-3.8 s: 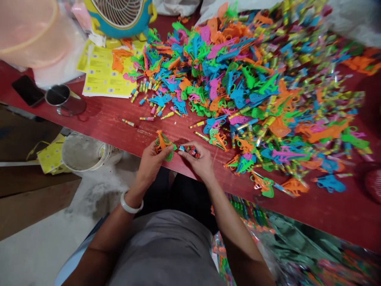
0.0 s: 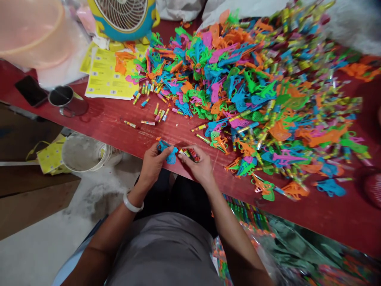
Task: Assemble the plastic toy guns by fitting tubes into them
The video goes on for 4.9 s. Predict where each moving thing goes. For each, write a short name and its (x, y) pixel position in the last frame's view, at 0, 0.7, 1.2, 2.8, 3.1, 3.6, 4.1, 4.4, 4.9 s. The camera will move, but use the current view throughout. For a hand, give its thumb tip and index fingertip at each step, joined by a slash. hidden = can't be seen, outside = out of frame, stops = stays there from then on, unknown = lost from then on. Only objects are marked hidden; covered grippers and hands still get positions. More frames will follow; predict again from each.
blue and pink toy gun: (183, 109) (183, 109) (183, 109) (169, 110) (171, 142) (175, 157) (174, 164) (174, 163) (169, 166)
bunch of small colorful tubes: (190, 154) (189, 154) (188, 155) (191, 137) (188, 149) (186, 170) (192, 162) (194, 161) (185, 169)
left hand: (174, 147)/(168, 152) (176, 145)/(172, 150) (174, 145)/(170, 149) (168, 104)/(165, 102) (172, 136)/(166, 133) (176, 151)/(174, 150) (179, 158)/(173, 155) stops
right hand: (178, 154)/(181, 152) (180, 152)/(182, 153) (179, 153)/(182, 156) (176, 133)/(182, 135) (176, 143)/(179, 150) (181, 163)/(177, 158) (183, 162)/(183, 158) (181, 163)/(185, 160) (176, 169)/(177, 168)

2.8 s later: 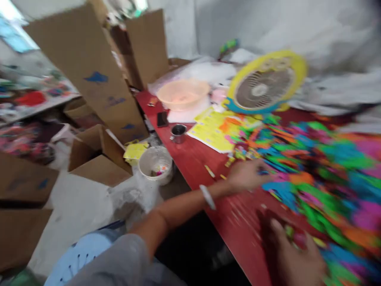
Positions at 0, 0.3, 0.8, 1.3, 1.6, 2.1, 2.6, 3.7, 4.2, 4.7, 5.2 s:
blue and pink toy gun: (280, 189) (275, 226) (274, 247) (272, 255) (271, 254) (257, 249) hidden hidden hidden hidden hidden
blue toy gun: hidden hidden hidden hidden hidden hidden hidden (273, 168) (273, 218) (252, 234) (254, 240)
bunch of small colorful tubes: (296, 237) (287, 250) (269, 273) (285, 272) (288, 273) (265, 269) outside (289, 211) (306, 250) (281, 266) (288, 272)
left hand: (275, 179)/(271, 175) (270, 217)/(258, 205) (273, 239)/(261, 232) (271, 250)/(256, 236) (270, 249)/(254, 236) (264, 248)/(252, 238) (238, 169)/(243, 168) (257, 171)/(251, 176) (256, 204)/(253, 205) (260, 235)/(250, 230) (266, 242)/(252, 236)
right hand: (272, 215)/(277, 222) (273, 228)/(266, 237) (263, 256)/(258, 243) (268, 257)/(268, 252) (264, 256)/(269, 256) (251, 254)/(250, 253) outside (279, 202)/(276, 204) (289, 229)/(282, 241) (265, 253)/(263, 254) (269, 254)/(270, 258)

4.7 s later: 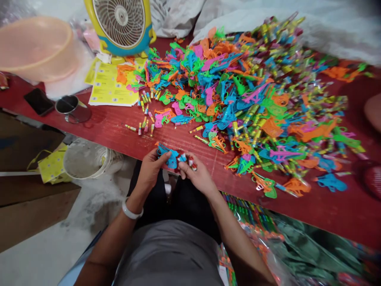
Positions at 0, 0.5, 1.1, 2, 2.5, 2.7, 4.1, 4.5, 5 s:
blue toy gun: (181, 120) (181, 120) (181, 120) (180, 134) (171, 153) (171, 154) hidden hidden hidden
pink and green toy gun: (162, 118) (162, 118) (162, 118) (162, 118) (162, 118) (162, 118) (165, 127) (169, 147) (171, 154)
bunch of small colorful tubes: (188, 160) (192, 160) (188, 167) (188, 142) (193, 155) (190, 159) (188, 142) (178, 156) (189, 154)
left hand: (171, 152)/(169, 155) (175, 154)/(171, 157) (179, 155)/(176, 158) (176, 143)/(176, 142) (178, 150)/(175, 150) (178, 152)/(174, 151) (170, 125)/(163, 124) (174, 141)/(175, 144) (176, 152)/(173, 152)
right hand: (179, 161)/(181, 162) (182, 159)/(184, 161) (180, 165)/(180, 164) (176, 139)/(181, 145) (183, 156)/(184, 155) (183, 157)/(181, 154) (179, 138)/(177, 135) (176, 152)/(172, 149) (180, 150)/(178, 150)

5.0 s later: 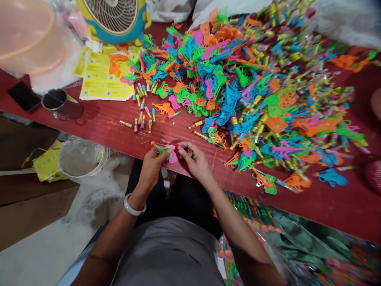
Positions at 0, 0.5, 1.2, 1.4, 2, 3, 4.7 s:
orange toy gun: (164, 109) (164, 109) (164, 109) (164, 106) (162, 146) (167, 155) (236, 96)
bunch of small colorful tubes: (187, 152) (185, 154) (176, 124) (175, 119) (179, 156) (182, 159) (178, 135)
left hand: (173, 150)/(171, 150) (174, 150)/(171, 149) (162, 112)/(161, 105) (161, 113)/(160, 108) (174, 146)/(171, 147) (178, 151)/(173, 154) (162, 132)/(167, 125)
right hand: (178, 148)/(176, 147) (177, 151)/(174, 151) (176, 118)/(170, 114) (174, 116)/(173, 117) (173, 154)/(175, 152) (177, 157)/(174, 157) (170, 135)/(175, 140)

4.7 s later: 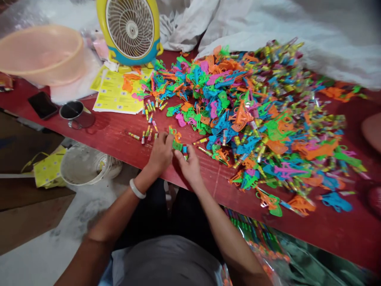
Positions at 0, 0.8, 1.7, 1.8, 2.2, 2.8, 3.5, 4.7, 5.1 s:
green and orange toy gun: (176, 140) (174, 170) (179, 170) (210, 144) hidden hidden hidden hidden hidden
pink toy gun: (180, 119) (180, 119) (180, 119) (180, 119) (180, 119) (180, 119) (180, 119) (167, 127) (162, 141)
bunch of small colorful tubes: (185, 150) (188, 166) (192, 170) (228, 150) hidden hidden hidden hidden hidden
handful of yellow and pink tubes: (149, 133) (149, 133) (149, 133) (149, 133) (151, 135) (148, 135) (142, 144) (190, 125) (190, 141)
left hand: (169, 146)/(174, 140) (180, 164)/(178, 166) (186, 160)/(182, 164) (175, 147)/(173, 148) (140, 136)/(142, 132) (143, 139)/(137, 129) (138, 142)/(142, 141) (168, 128)/(166, 127) (161, 138)/(161, 137)
right hand: (177, 150)/(182, 154) (183, 167)/(180, 163) (193, 168)/(190, 166) (221, 155)/(222, 145) (160, 138)/(161, 136) (159, 133)/(154, 132) (143, 142)/(140, 140) (185, 126)/(187, 121) (180, 139)/(186, 138)

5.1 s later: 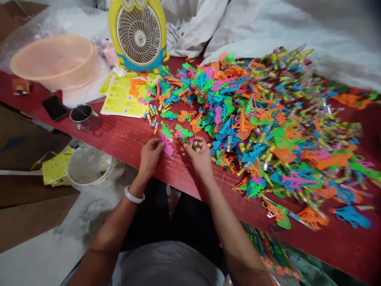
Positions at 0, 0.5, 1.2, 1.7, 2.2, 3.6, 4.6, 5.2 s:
pink toy gun: (167, 145) (172, 161) (176, 173) (176, 173) (314, 108) hidden hidden hidden
green toy gun: (167, 130) (167, 130) (167, 130) (167, 130) (163, 132) (175, 167) (203, 153) hidden
handful of yellow and pink tubes: (194, 145) (182, 180) (198, 174) (193, 177) (321, 143) (195, 168) (227, 167) (200, 154)
left hand: (166, 142)/(165, 141) (176, 160)/(175, 161) (182, 170)/(178, 169) (182, 170)/(179, 169) (167, 135)/(160, 132) (180, 163)/(177, 161) (190, 147)/(188, 144) (182, 136)/(180, 133)
right hand: (185, 144)/(190, 142) (179, 173)/(178, 170) (183, 173)/(189, 173) (180, 177)/(185, 177) (298, 127)/(299, 138) (183, 167)/(185, 164) (221, 159)/(218, 154) (188, 149)/(191, 144)

